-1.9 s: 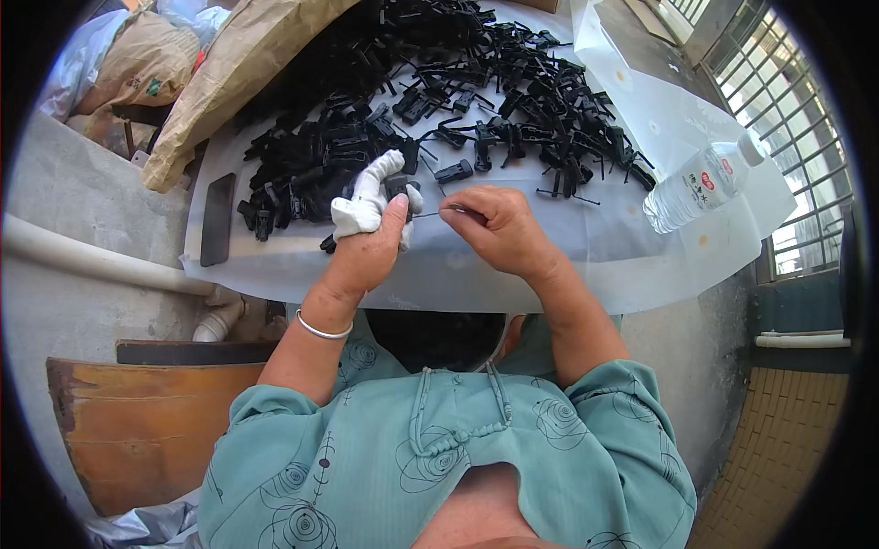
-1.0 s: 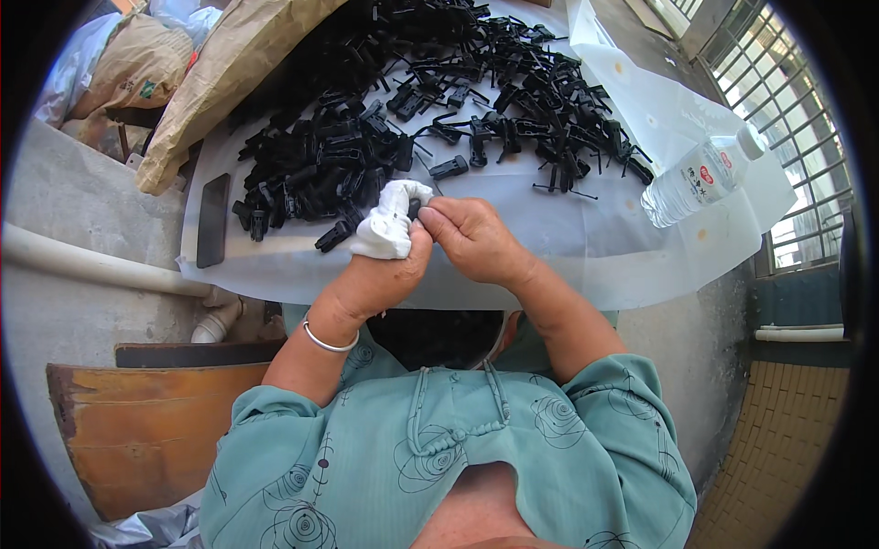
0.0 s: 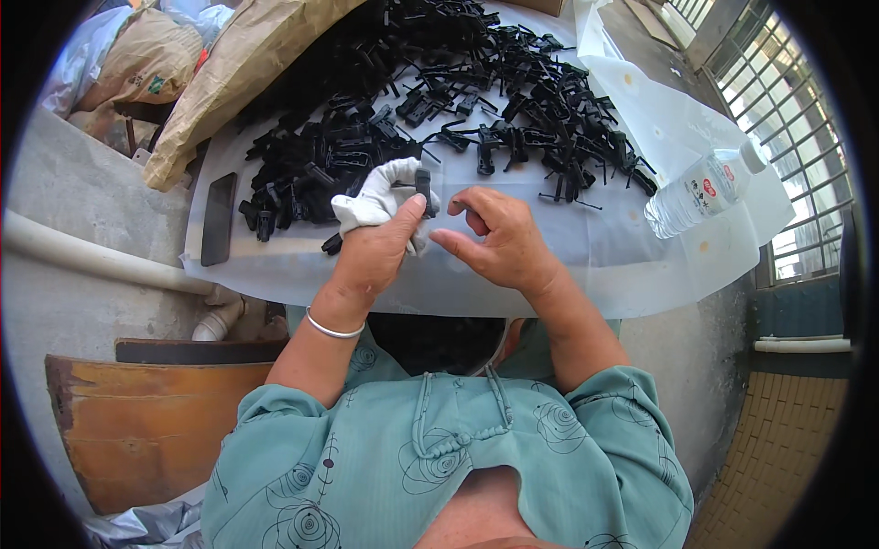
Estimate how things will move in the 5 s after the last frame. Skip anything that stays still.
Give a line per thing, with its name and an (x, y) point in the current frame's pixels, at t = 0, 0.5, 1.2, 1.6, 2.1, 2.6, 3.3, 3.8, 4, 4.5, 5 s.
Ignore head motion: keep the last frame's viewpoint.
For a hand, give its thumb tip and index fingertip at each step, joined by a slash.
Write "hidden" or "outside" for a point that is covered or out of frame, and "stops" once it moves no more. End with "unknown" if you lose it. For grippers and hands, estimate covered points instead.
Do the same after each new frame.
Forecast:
black plastic clip: (423, 189) (433, 208) (400, 192) (420, 208) (424, 215) hidden hidden hidden hidden hidden hidden
black plastic clip: (455, 140) (455, 140) (455, 140) (455, 140) (455, 140) (449, 138) (413, 203) (408, 223) (407, 227) (405, 221) (392, 207)
left hand: (421, 196)/(421, 173) (437, 222)/(435, 194) (404, 193)/(405, 166) (419, 215)/(426, 180) (433, 228)/(438, 202) (333, 181)/(325, 133) (416, 212)/(409, 192) (413, 241)/(414, 206) (410, 237)/(413, 205) (411, 237)/(409, 203) (399, 214)/(402, 179)
right hand: (443, 234)/(458, 221) (449, 209)/(457, 227) (447, 226)/(449, 219) (448, 223)/(451, 216) (435, 222)/(445, 234) (443, 155)/(452, 152) (426, 237)/(449, 237) (428, 229)/(439, 243) (417, 222)/(428, 237) (415, 216)/(425, 239) (431, 226)/(435, 219)

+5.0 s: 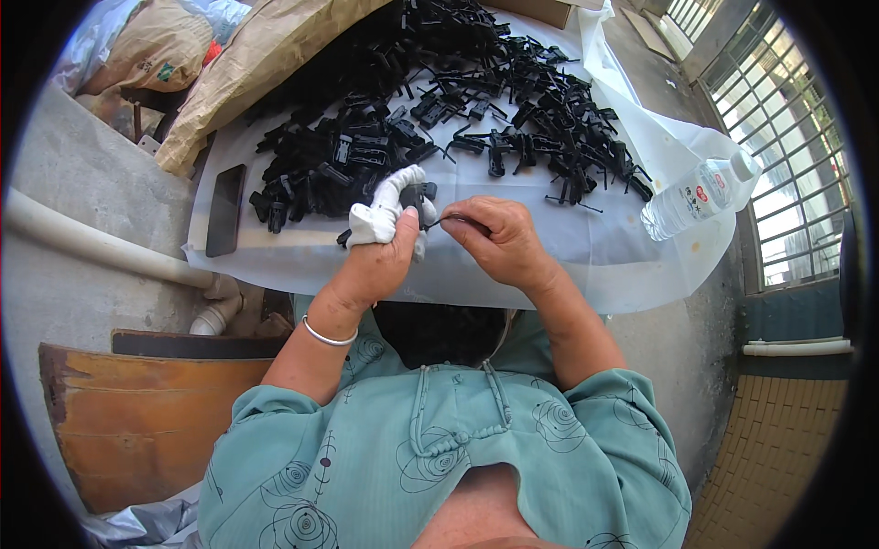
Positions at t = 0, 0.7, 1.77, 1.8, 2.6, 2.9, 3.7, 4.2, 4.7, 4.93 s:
black plastic clip: (468, 143) (468, 143) (460, 225) (465, 240) (477, 240) (456, 249) (454, 241) (456, 242) (450, 230) hidden
left hand: (417, 209)/(420, 176) (428, 230)/(437, 204) (445, 239)/(459, 212) (452, 251)/(470, 226) (465, 248)/(467, 228) (459, 264)/(456, 237) (453, 248)/(457, 212) (461, 259)/(469, 230) (452, 242)/(456, 218) (416, 190)/(411, 143)
right hand: (447, 222)/(450, 216) (439, 215)/(445, 231) (498, 199)/(507, 210) (494, 206)/(504, 218) (470, 247)/(487, 241) (472, 253)/(479, 259) (476, 256)/(480, 256) (464, 242)/(470, 254) (453, 234)/(458, 251) (460, 192)/(472, 194)

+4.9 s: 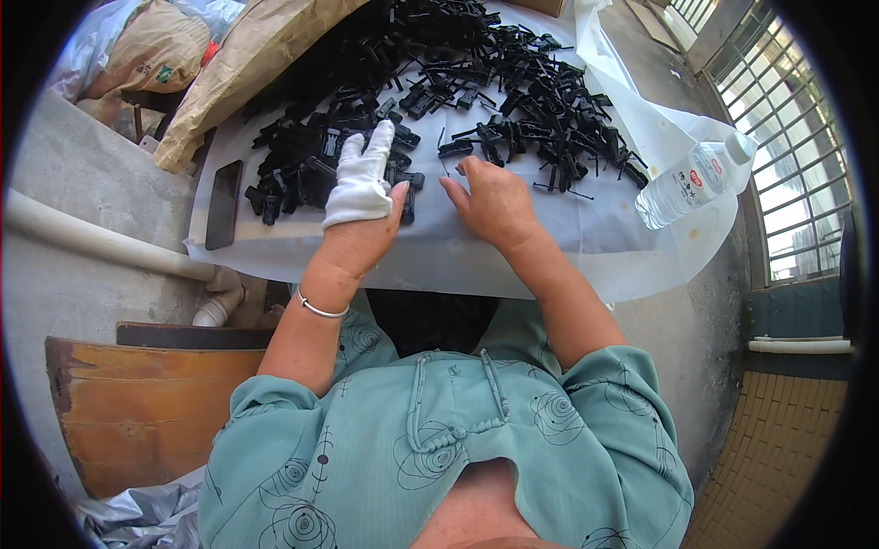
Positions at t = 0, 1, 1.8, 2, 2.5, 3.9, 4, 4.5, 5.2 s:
black plastic clip: (455, 148) (460, 209) (442, 191) (446, 195) (468, 218) hidden hidden hidden hidden
black plastic clip: hidden hidden hidden hidden hidden (491, 224) (495, 223) (474, 209) (446, 188)
left hand: (400, 181)/(393, 134) (456, 213)/(461, 194) (448, 201)/(446, 178) (448, 201)/(448, 176) (474, 234)/(488, 208) (476, 232)/(489, 205) (481, 239)/(487, 218) (469, 221)/(474, 196) (457, 203)/(452, 174)
right hand: (447, 181)/(461, 183) (462, 206)/(473, 204) (472, 221)/(472, 219) (477, 220)/(478, 210) (482, 220)/(487, 215) (492, 241)/(495, 221) (491, 241)/(490, 219) (482, 202)/(492, 206) (480, 204)/(475, 214)

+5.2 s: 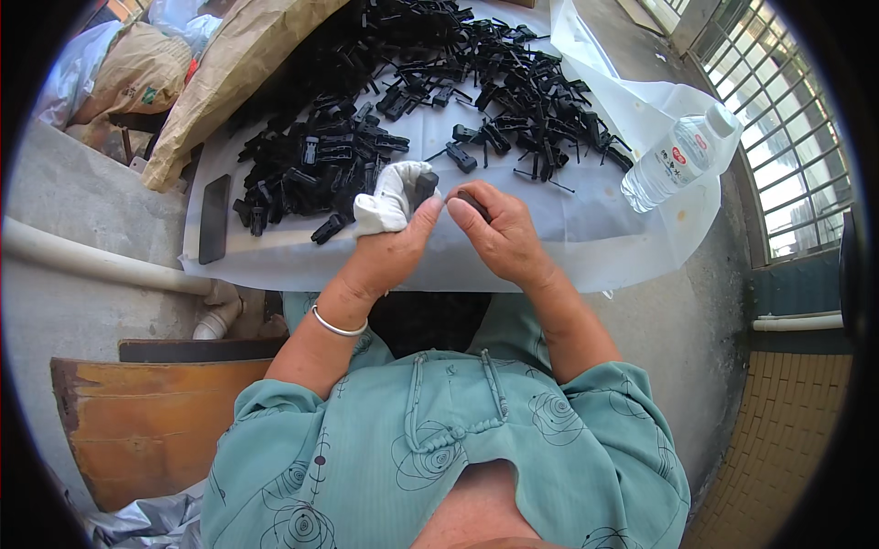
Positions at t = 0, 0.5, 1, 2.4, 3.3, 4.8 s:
black plastic clip: (424, 187) (438, 211) (425, 204) hidden hidden hidden
black plastic clip: (461, 158) (461, 158) (461, 158) (441, 208) (429, 213) hidden
black plastic clip: (467, 135) (467, 135) (467, 135) (467, 135) (467, 135) (455, 208)
left hand: (435, 200)/(430, 172) (443, 228)/(460, 198) (431, 221)/(438, 198) (443, 227)/(441, 205) (431, 223)/(449, 191) (448, 221)/(453, 194)
right hand: (458, 200)/(456, 210) (453, 219)/(461, 211) (433, 207)/(441, 221) (453, 211)/(463, 224) (442, 220)/(448, 205) (452, 200)/(464, 207)

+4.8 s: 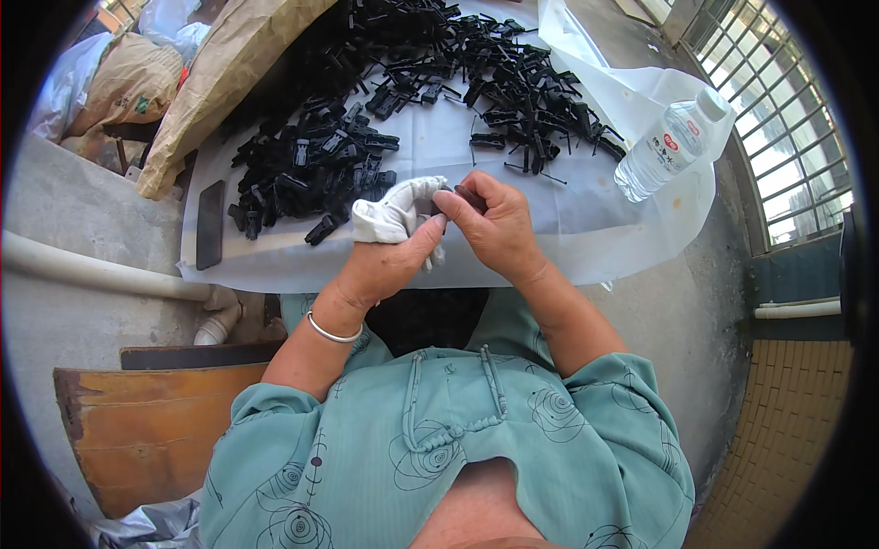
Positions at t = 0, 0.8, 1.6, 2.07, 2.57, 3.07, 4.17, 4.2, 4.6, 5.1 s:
black plastic clip: (446, 205) (428, 202) (419, 205) hidden hidden hidden hidden hidden hidden hidden
black plastic clip: (488, 141) (488, 141) (488, 141) (488, 141) (426, 195) (435, 209) (444, 209) (446, 210) hidden hidden
black plastic clip: hidden hidden hidden hidden hidden hidden hidden hidden (521, 163) (477, 144)
left hand: (441, 218)/(445, 191) (432, 213)/(429, 183) (427, 214)/(433, 189) (365, 167)/(365, 124) (436, 207)/(432, 183) (442, 222)/(442, 198) (444, 223)/(452, 197) (446, 224)/(454, 196) (423, 199)/(419, 167) (453, 209)/(457, 188)
right hand: (444, 197)/(457, 203) (439, 202)/(438, 220) (433, 212)/(443, 223) (466, 169)/(483, 172) (448, 222)/(453, 217) (446, 208)/(455, 225) (448, 216)/(453, 230) (449, 215)/(453, 229) (531, 189)/(538, 192) (459, 196)/(474, 201)

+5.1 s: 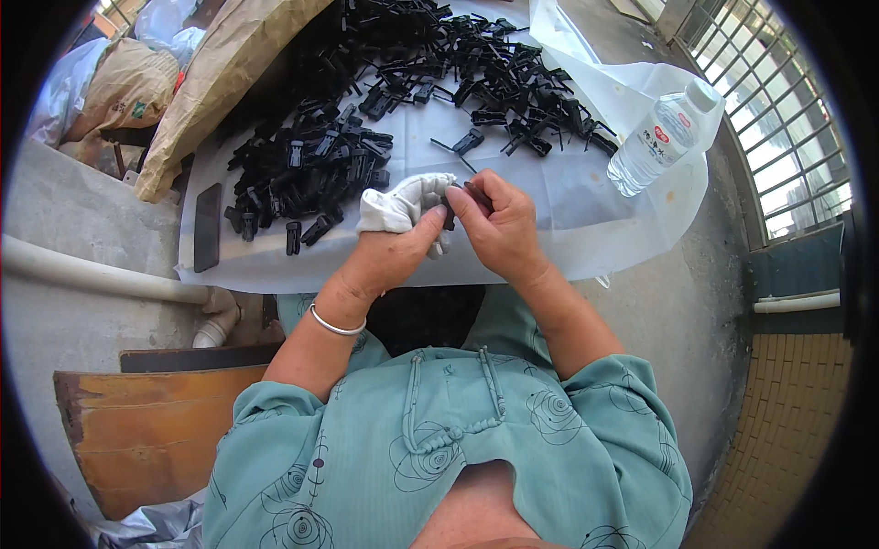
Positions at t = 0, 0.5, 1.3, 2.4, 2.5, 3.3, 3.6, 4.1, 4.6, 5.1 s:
black plastic clip: (450, 206) (437, 202) (423, 207) hidden hidden hidden hidden hidden hidden hidden
black plastic clip: (467, 143) (467, 143) (467, 143) (415, 186) (416, 187) (441, 206) (419, 182) (429, 207) (437, 206) hidden
black plastic clip: (530, 140) (530, 140) (530, 140) (530, 140) (530, 140) (530, 140) (530, 140) (530, 140) (530, 140) (484, 174)
black plastic clip: hidden hidden hidden (487, 118) (487, 118) (487, 118) (487, 118) (487, 118) (487, 118) (486, 142)
left hand: (444, 208)/(447, 187) (438, 215)/(443, 191) (433, 223)/(441, 199) (401, 177)/(411, 169) (405, 180)/(413, 170) (436, 223)/(440, 195) (430, 198)/(420, 169) (436, 220)/(448, 197) (442, 219)/(447, 191) (418, 184)/(425, 163)
right hand: (450, 194)/(464, 199) (443, 198)/(445, 219) (441, 212)/(454, 219) (438, 218)/(445, 208) (440, 217)/(449, 209) (438, 209)/(435, 232) (449, 206)/(450, 214) (447, 209)/(455, 208) (455, 201)/(462, 220) (492, 182)/(502, 163)

